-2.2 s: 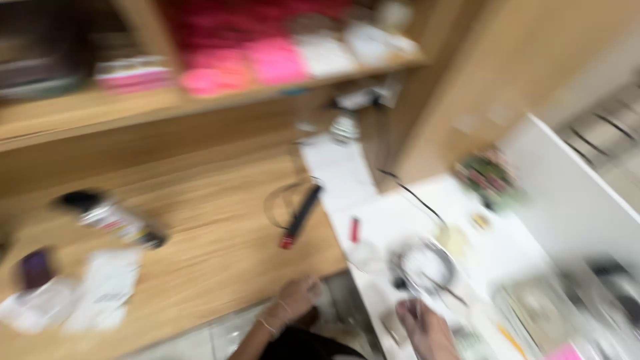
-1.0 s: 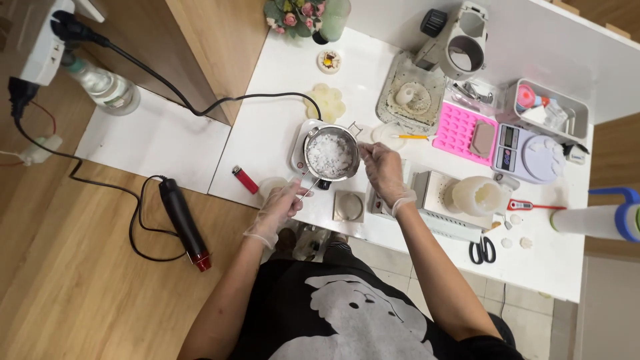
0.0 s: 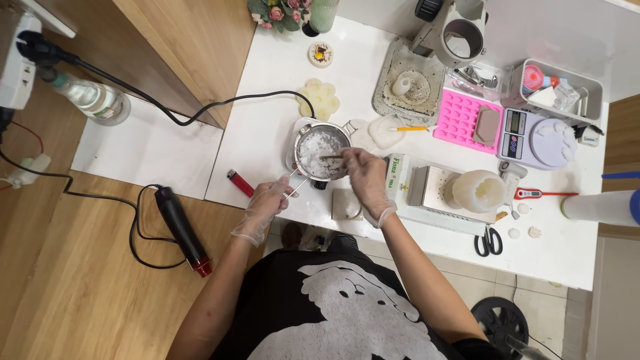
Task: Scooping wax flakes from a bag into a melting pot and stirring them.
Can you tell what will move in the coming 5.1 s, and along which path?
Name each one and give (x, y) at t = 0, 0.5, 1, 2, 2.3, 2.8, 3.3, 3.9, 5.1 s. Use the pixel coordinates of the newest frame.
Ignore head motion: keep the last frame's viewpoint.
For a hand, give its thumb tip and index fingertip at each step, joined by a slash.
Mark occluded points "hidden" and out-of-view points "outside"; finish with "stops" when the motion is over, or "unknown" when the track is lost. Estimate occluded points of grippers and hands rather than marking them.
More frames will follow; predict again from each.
thin metal stirring spoon: (332, 157) (334, 169) (330, 157) (339, 169) (340, 164) (342, 155) (342, 160) (341, 161) (354, 165)
left hand: (286, 175)/(293, 196) (286, 175)/(291, 196) (286, 177)/(291, 198) (287, 178)/(292, 198) (287, 178)/(291, 197) (286, 178)/(291, 199) (287, 178)/(292, 199) (290, 182)/(294, 202) (307, 187)/(321, 213)
right hand: (347, 157)/(340, 156) (343, 169)/(340, 165) (343, 162)/(340, 164) (341, 165)/(348, 167) (340, 162)/(347, 162) (345, 156)/(346, 157) (350, 154)/(355, 155) (358, 158)/(360, 157) (363, 175)/(356, 164)

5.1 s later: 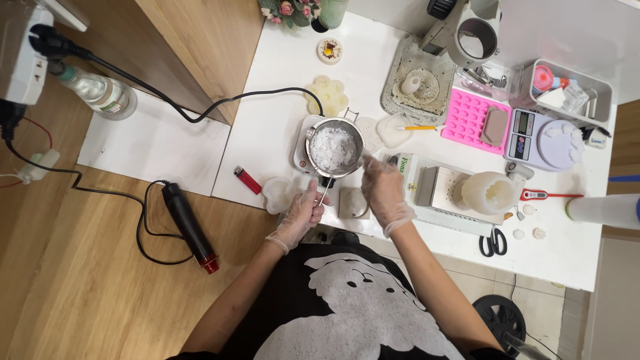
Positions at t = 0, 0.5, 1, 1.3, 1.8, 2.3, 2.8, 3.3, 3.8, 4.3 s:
thin metal stirring spoon: (360, 158) (351, 143) (367, 139) (367, 139) (339, 143) (348, 143) (338, 140) (332, 147) (327, 148) (329, 141)
left hand: (313, 181)/(327, 206) (306, 176)/(314, 201) (299, 164)/(300, 188) (299, 163)/(298, 187) (300, 163)/(296, 188) stops
right hand: (369, 168)/(362, 157) (370, 162)/(362, 158) (371, 153)/(362, 146) (372, 152)/(360, 144) (355, 156)/(346, 152) (360, 149)/(352, 147) (353, 151)/(347, 147) (345, 150)/(342, 150) (344, 155)/(336, 147) (345, 151)/(338, 144)

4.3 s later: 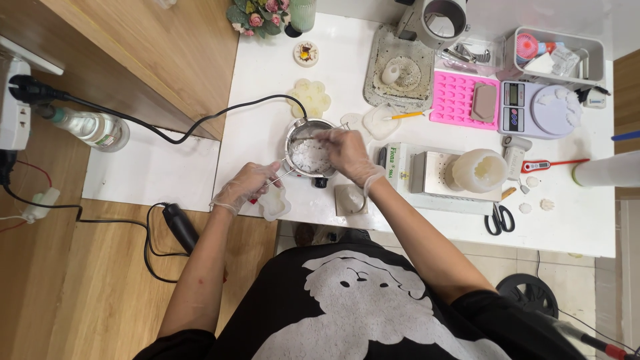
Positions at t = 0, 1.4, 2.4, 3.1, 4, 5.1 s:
thin metal stirring spoon: (308, 137) (316, 153) (305, 153) (303, 157) (300, 142) (324, 158)
right hand: (325, 145)/(318, 139) (332, 156)/(322, 150) (312, 147)/(310, 149) (307, 151)/(306, 155) (309, 132)/(306, 143) (326, 158)/(326, 160)

